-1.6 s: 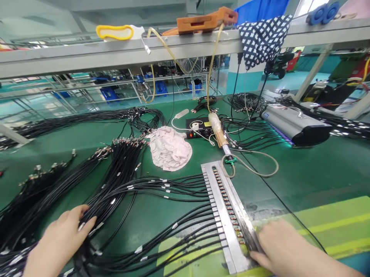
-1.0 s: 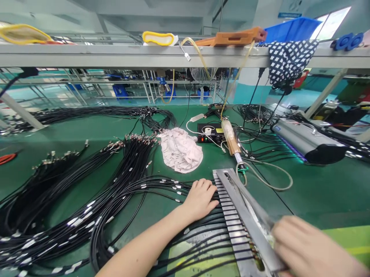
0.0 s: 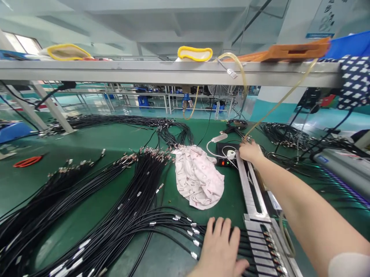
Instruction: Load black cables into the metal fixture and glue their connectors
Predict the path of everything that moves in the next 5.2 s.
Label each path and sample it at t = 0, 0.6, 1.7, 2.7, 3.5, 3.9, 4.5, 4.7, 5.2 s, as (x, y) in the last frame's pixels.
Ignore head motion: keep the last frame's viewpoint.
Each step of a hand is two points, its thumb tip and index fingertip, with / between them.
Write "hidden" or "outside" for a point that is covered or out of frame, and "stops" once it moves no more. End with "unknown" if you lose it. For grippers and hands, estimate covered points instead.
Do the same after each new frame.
bundle of black cables: (182, 229) outside outside outside outside outside outside outside outside
left hand: (252, 268)/(239, 230) (240, 265)/(233, 246) outside/(240, 274) outside outside outside outside outside outside
right hand: (235, 151)/(236, 145) outside outside outside outside outside outside outside outside

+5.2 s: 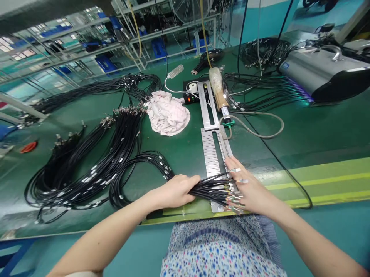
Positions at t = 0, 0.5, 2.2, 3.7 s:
bundle of black cables: (169, 175) (158, 173) (104, 90) hidden
left hand: (192, 194)/(195, 191) (181, 187)/(184, 184) (175, 168)/(171, 164) (174, 173)/(174, 167)
right hand: (224, 198)/(227, 159) (236, 201)/(227, 159) (21, 90)/(37, 90) (131, 126)/(129, 124)

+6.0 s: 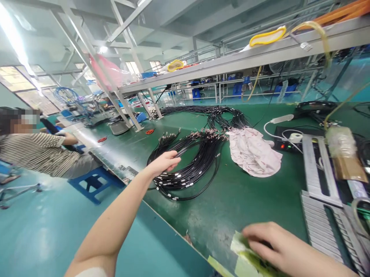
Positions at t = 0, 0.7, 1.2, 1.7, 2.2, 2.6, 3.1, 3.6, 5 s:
bundle of black cables: (168, 160) (206, 231) (235, 236) (239, 235) (235, 231) (234, 234) (235, 229) (236, 227) (244, 233)
left hand: (182, 161)/(178, 165) (197, 251)/(198, 244) (259, 194)/(259, 199) (267, 199)/(263, 205) (259, 200)/(255, 205) (254, 190)/(250, 195) (248, 187)/(253, 196) (256, 193)/(257, 200) (296, 195)/(294, 203)

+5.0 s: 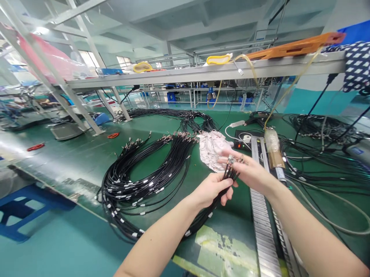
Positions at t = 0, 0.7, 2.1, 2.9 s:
bundle of black cables: (199, 219) (192, 215) (188, 205) (196, 210)
left hand: (236, 180)/(237, 187) (231, 168)/(228, 172) (187, 193)/(183, 207) (195, 205)/(191, 219)
right hand: (233, 159)/(223, 153) (211, 191)/(210, 186) (210, 160)/(203, 155) (208, 174)/(197, 175)

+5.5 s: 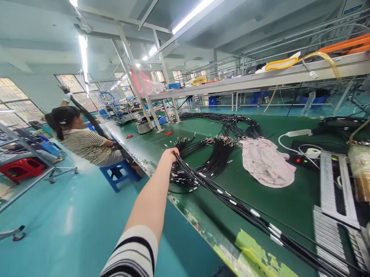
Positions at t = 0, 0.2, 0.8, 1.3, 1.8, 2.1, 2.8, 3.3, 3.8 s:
bundle of black cables: hidden (226, 200) (234, 249) (252, 194) (250, 190) (253, 192) (256, 193) (257, 193) (252, 193)

